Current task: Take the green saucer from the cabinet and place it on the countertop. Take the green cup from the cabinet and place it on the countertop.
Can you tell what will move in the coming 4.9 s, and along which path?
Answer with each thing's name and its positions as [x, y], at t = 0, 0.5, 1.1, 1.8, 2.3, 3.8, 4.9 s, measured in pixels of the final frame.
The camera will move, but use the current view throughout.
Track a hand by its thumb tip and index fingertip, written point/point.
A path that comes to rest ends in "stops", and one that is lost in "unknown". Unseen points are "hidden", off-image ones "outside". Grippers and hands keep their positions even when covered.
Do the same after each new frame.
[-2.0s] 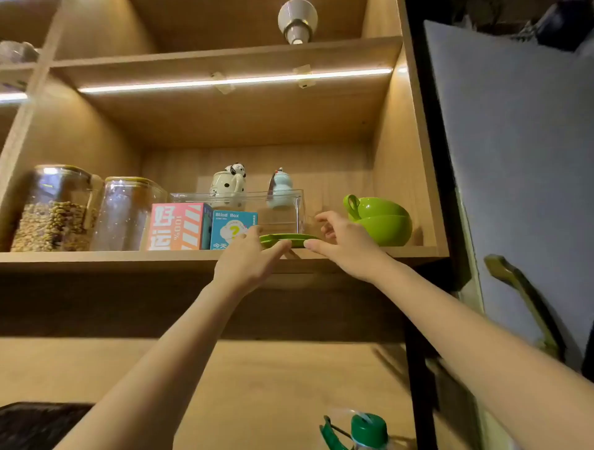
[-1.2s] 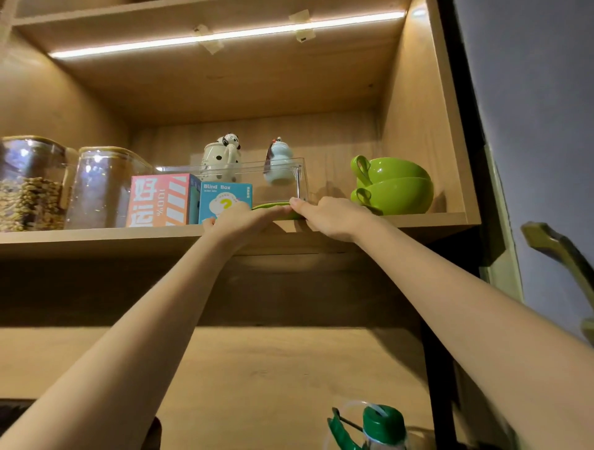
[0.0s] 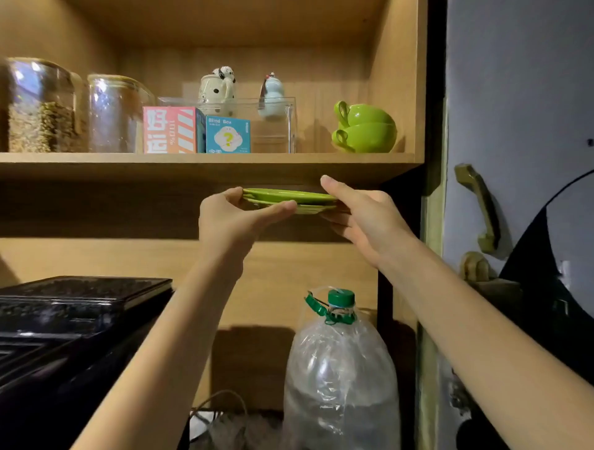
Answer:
green saucer: [290, 195] [289, 426] outside outside outside hidden hidden
green saucer: [297, 205] outside outside outside outside hidden hidden
left hand: [303, 204]/[262, 190] outside/[246, 402] outside outside outside [347, 270]/[318, 225] [345, 126]/[331, 145]
right hand: [314, 177]/[322, 192] [347, 419]/[334, 399] outside outside outside [355, 271]/[368, 227] [389, 116]/[392, 121]

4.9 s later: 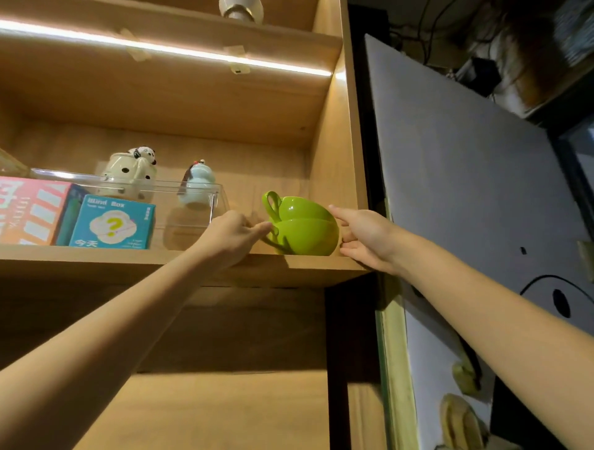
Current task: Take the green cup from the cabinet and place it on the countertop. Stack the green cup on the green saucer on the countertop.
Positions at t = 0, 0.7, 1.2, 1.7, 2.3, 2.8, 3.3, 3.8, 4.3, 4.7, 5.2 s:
green cup: [303, 210] [300, 203] [296, 182] [300, 278] hidden hidden hidden hidden hidden hidden hidden
green cup: [307, 237] [302, 233] [298, 224] [302, 337] hidden hidden hidden hidden hidden hidden hidden
left hand: [273, 220]/[258, 242] [270, 216]/[273, 233] [254, 199]/[261, 218] [243, 310]/[246, 341] unknown
right hand: [327, 212]/[332, 217] [331, 206]/[335, 221] [342, 189]/[336, 209] [376, 288]/[353, 298] outside unknown

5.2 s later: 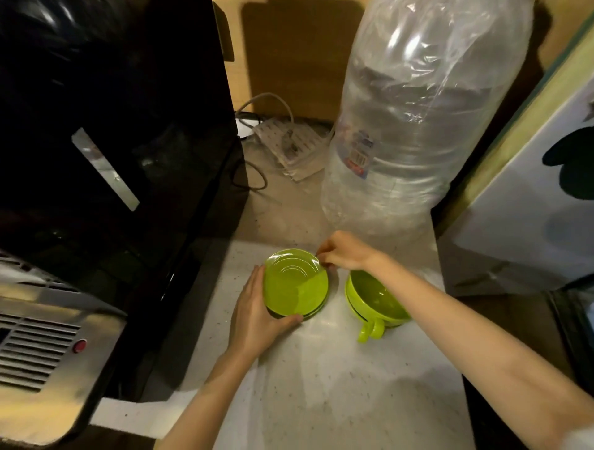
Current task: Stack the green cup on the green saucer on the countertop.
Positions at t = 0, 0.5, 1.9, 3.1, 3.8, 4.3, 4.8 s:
green saucer: [295, 281] [291, 283] [275, 384] [279, 377] stops
green cup: [377, 297] [377, 297] [377, 297] [381, 292] [385, 290] [340, 257] [298, 274]
left hand: [307, 319]/[263, 262] [303, 322]/[262, 261] [281, 429]/[260, 339] [386, 330]/[375, 325] [376, 322]/[381, 325] [313, 297]/[322, 288] [280, 319]/[287, 309]
right hand: [321, 259]/[319, 266] [322, 260]/[315, 261] [329, 341]/[326, 354] [412, 296]/[411, 304] [416, 292]/[419, 286] [365, 249]/[357, 246] [320, 256]/[312, 254]

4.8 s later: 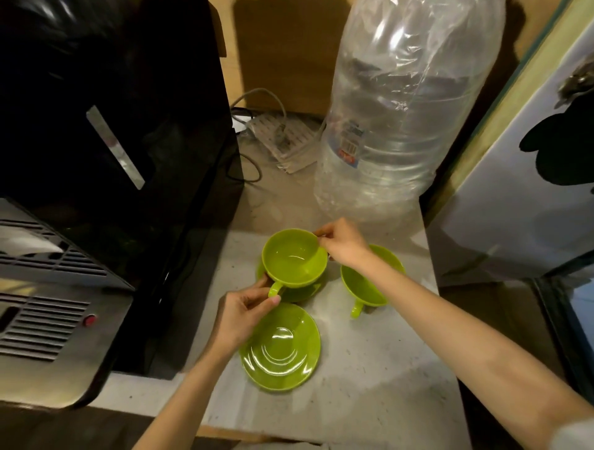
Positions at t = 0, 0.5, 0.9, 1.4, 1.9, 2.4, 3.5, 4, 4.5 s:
green saucer: [280, 346] [280, 346] [280, 346] [280, 346] [280, 346] [280, 346] [280, 346] [280, 346] [287, 397]
green cup: [373, 276] [373, 276] [373, 276] [373, 276] [374, 276] [339, 306] [279, 341] [280, 337] [287, 340]
left hand: [279, 300]/[285, 289] [275, 302]/[279, 289] [275, 302]/[275, 284] [344, 295]/[336, 280] [360, 310]/[360, 315] [322, 348]/[322, 364] [262, 391]/[269, 391] [229, 351]/[233, 343] [252, 359]/[253, 364]
right hand: [315, 241]/[307, 240] [317, 240]/[306, 238] [317, 237]/[306, 235] [377, 238]/[367, 235] [401, 261]/[391, 256] [366, 285]/[354, 277] [306, 316]/[301, 302] [327, 330]/[323, 333] [322, 352]/[322, 345]

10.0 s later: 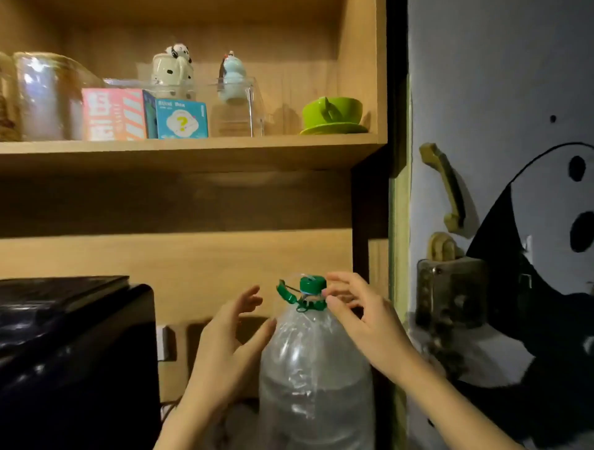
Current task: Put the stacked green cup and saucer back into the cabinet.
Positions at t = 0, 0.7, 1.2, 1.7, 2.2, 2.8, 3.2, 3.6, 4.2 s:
green saucer: hidden outside outside outside outside [254, 415] [246, 246] [221, 124] [240, 100]
green cup: hidden outside outside outside outside [252, 360] [247, 214] [226, 103] [240, 77]
left hand: [278, 319]/[265, 279] outside outside outside outside [213, 385]/[220, 397] [208, 238]/[213, 243] [193, 138]/[197, 143] [215, 104]/[218, 107]
right hand: [323, 298]/[317, 276] outside outside outside outside [314, 359]/[306, 365] [310, 229]/[305, 229] [272, 133]/[268, 131] [276, 129]/[287, 96]

